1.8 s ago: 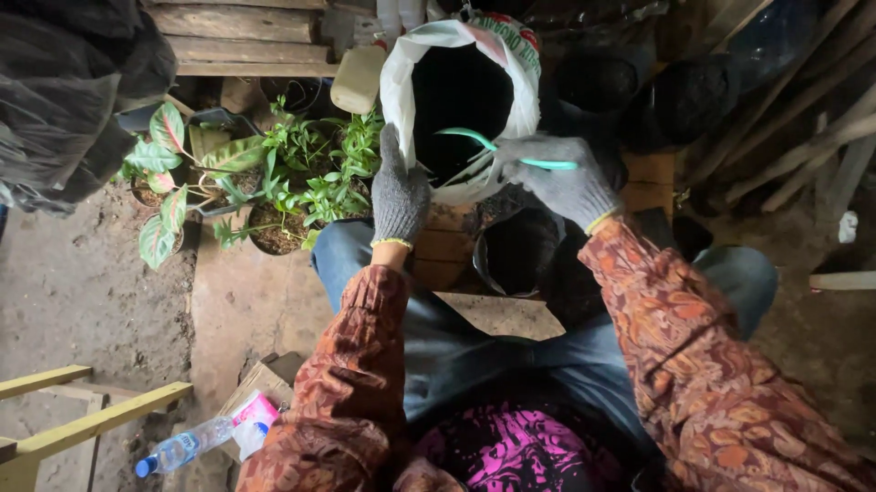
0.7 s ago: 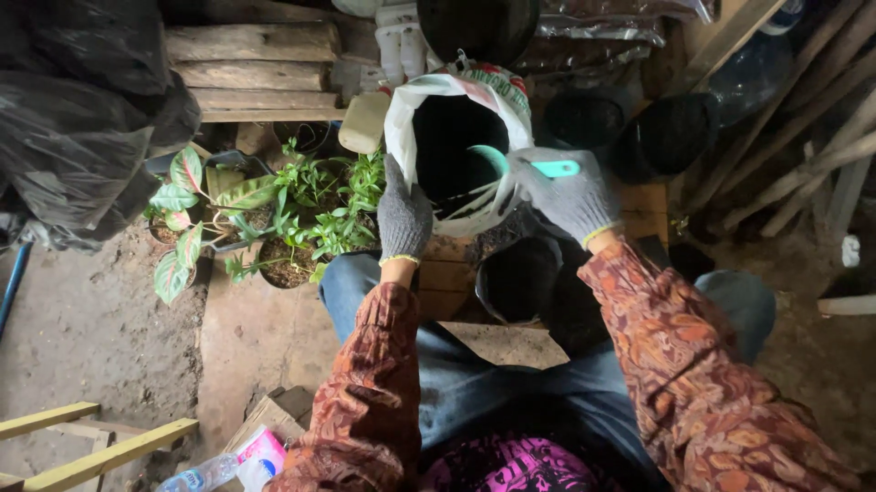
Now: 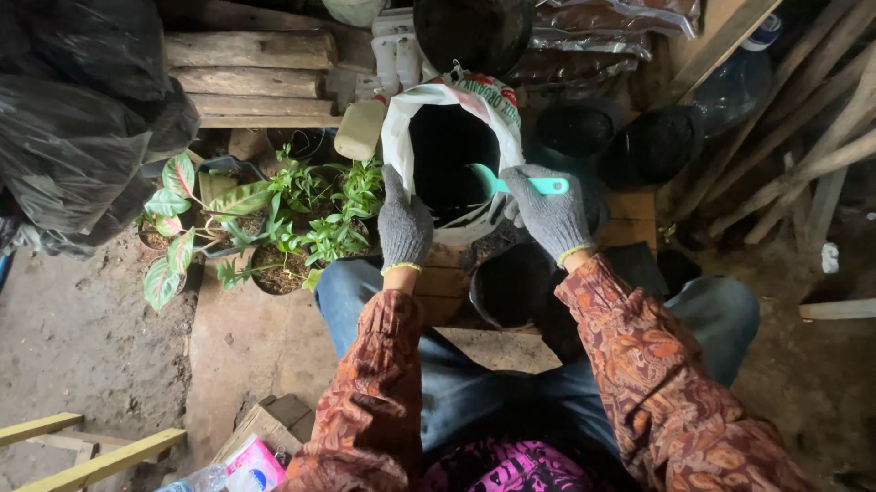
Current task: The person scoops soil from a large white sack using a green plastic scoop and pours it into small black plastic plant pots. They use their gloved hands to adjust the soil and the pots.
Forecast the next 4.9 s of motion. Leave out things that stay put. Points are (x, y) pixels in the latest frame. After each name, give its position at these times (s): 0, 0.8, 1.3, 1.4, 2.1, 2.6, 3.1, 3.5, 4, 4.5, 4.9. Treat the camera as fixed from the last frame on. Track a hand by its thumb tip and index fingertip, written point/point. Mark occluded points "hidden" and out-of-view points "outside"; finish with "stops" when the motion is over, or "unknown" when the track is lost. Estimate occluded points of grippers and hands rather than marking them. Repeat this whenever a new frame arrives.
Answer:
green plastic scoop: (509, 184) (497, 181) (487, 187) (498, 182) (505, 193) (496, 197) (495, 194) (504, 190) (516, 200) (536, 221) (556, 249)
left hand: (414, 197)/(390, 167) (416, 206)/(399, 174) (404, 213)/(390, 185) (409, 209)/(391, 181) (410, 209)/(394, 180) (409, 211)/(394, 180) (408, 210)/(393, 179) (412, 209)/(393, 179) (435, 212)/(404, 178) (461, 237)/(425, 203) (496, 264)/(462, 232)
right hand: (510, 178)/(504, 182) (495, 187)/(495, 181) (492, 213)/(487, 194) (499, 203)/(491, 186) (510, 184)/(509, 182) (503, 184)/(496, 188) (514, 183)/(515, 182) (527, 179)/(523, 180) (547, 196)/(540, 191) (577, 214)/(565, 209) (594, 236)/(582, 231)

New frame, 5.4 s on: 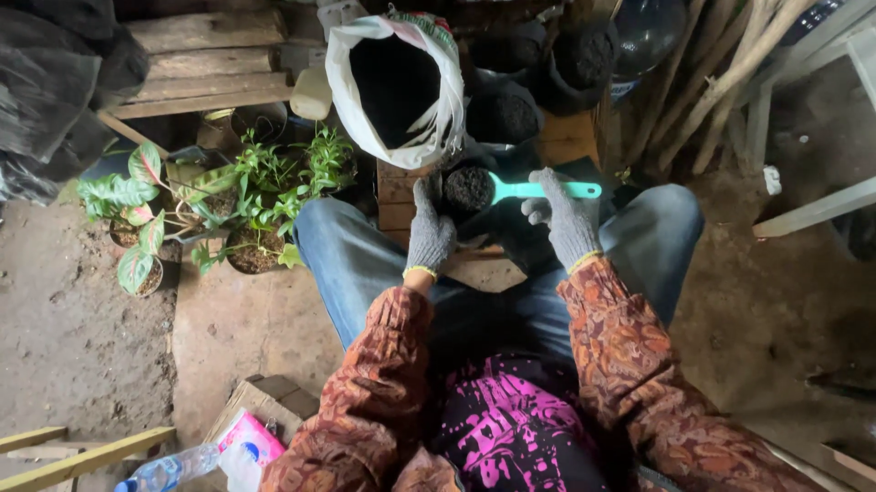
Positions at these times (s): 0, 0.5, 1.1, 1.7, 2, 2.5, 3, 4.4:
left hand: (447, 213)/(422, 176) (446, 225)/(420, 182) (421, 188)/(430, 171) stops
right hand: (544, 174)/(539, 174) (530, 178)/(526, 180) (532, 186)/(528, 184) (532, 189)/(528, 187) (530, 191)/(529, 190) (537, 188)/(534, 189) (541, 181)/(540, 190) (548, 188)/(538, 189)

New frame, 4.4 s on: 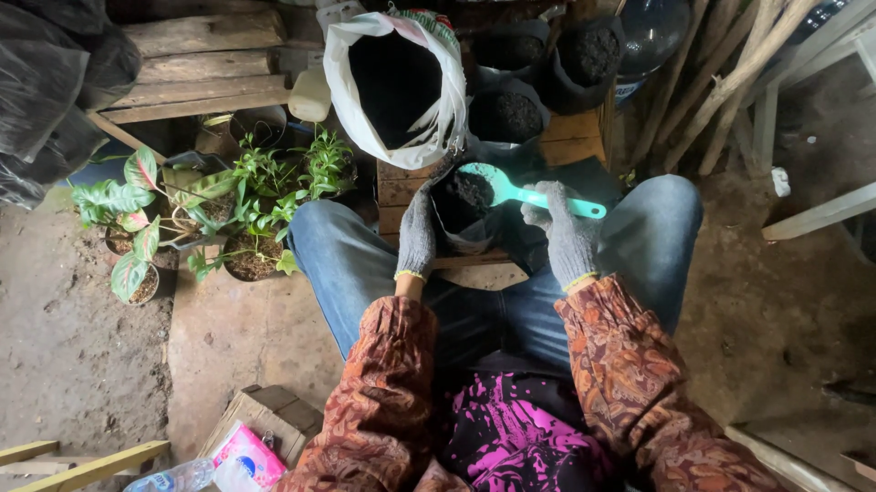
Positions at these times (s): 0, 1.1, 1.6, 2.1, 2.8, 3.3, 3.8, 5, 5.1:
green plastic scoop: (524, 195) (525, 187) (525, 190) (522, 192) (523, 204) (523, 208) (514, 205) (542, 184) (547, 181)
right hand: (552, 186)/(542, 188) (548, 194)/(538, 188) (540, 191)/(531, 183) (541, 190)/(528, 185) (557, 203)/(544, 207) (551, 196)/(538, 206) (540, 193)/(523, 199) (565, 178)/(546, 177) (561, 176)/(550, 173)

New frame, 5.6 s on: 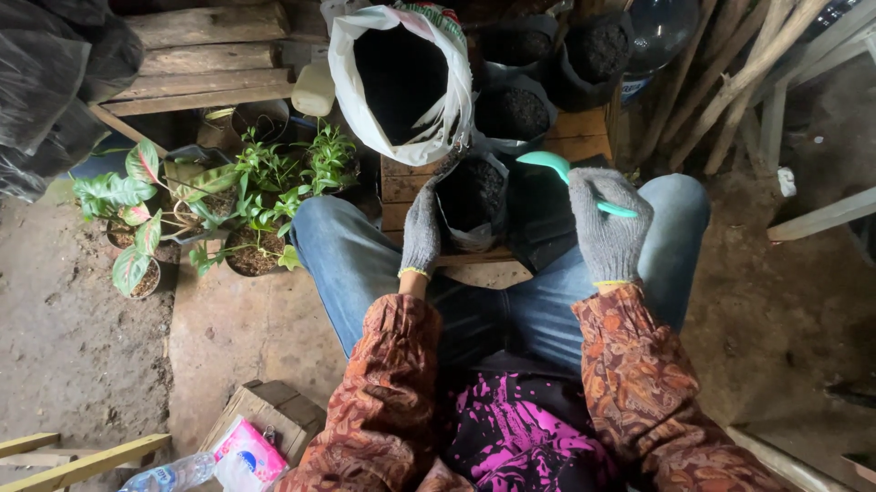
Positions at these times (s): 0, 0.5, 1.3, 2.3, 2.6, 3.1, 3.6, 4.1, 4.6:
green plastic scoop: (569, 179) (575, 178) (531, 208) (518, 216) stops
right hand: (567, 175)/(567, 173) (551, 185)/(558, 182) (516, 235)/(517, 214) (518, 226)/(514, 225) (519, 222)/(516, 220) (504, 204)/(512, 221) (502, 192)/(504, 189) (514, 190)/(505, 175) (506, 180)/(503, 167)

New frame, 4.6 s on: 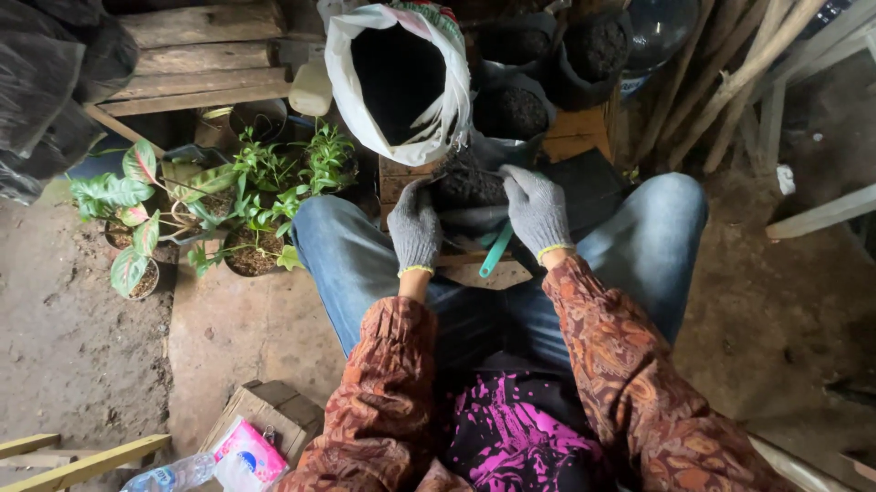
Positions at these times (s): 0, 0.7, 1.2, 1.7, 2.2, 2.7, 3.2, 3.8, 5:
left hand: (425, 196)/(429, 179) (433, 199)/(430, 189) (423, 198)/(425, 187) (433, 187)/(420, 200) (429, 212)/(429, 198) (421, 191)/(415, 194) (447, 216)/(442, 203) (425, 199)/(427, 190) (416, 200)/(417, 179)
right hand: (503, 184)/(499, 170) (503, 197)/(508, 202) (515, 189)/(509, 190) (502, 185)/(514, 189) (509, 194)/(513, 214) (504, 181)/(514, 207) (483, 200)/(491, 219) (506, 188)/(509, 208) (500, 197)/(508, 213)

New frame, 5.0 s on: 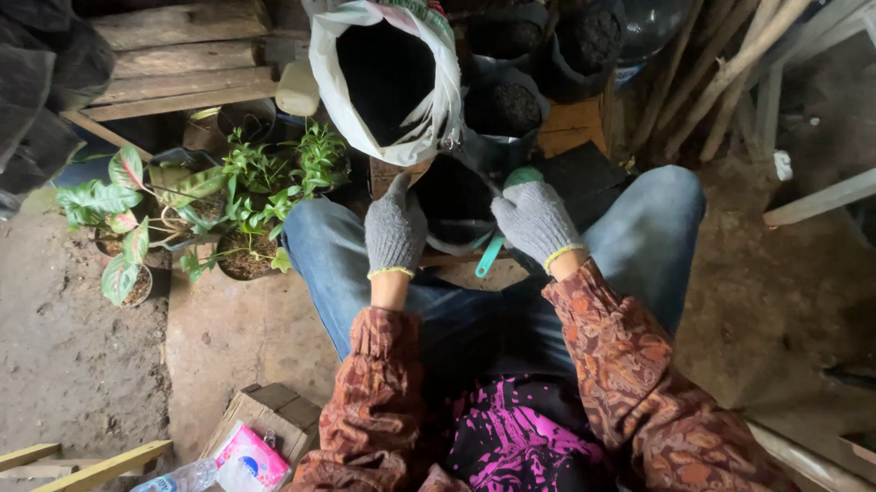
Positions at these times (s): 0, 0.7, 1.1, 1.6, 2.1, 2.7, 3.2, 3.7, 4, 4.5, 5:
black plastic plant pot: (456, 200) (456, 201) (458, 207) (456, 207) (454, 206) (453, 207) (454, 206) (453, 207) (456, 206) (463, 204) (487, 194)
left hand: (410, 201)/(411, 179) (414, 209)/(419, 197) (416, 195)/(412, 189) (422, 210)/(422, 205) (420, 212)/(422, 208) (413, 203)/(417, 200) (423, 200)/(419, 204) (415, 206)/(417, 205) (415, 207)/(421, 200) (420, 203)/(426, 196) (448, 200)/(450, 187)
right hand: (496, 195)/(505, 211) (488, 190)/(502, 211) (497, 188)/(510, 209) (482, 206)/(496, 214) (470, 209)/(490, 207) (495, 202)/(494, 206) (473, 203)/(497, 211) (491, 209)/(497, 218) (496, 207)/(497, 216) (500, 198)/(496, 203) (525, 190)/(522, 199)

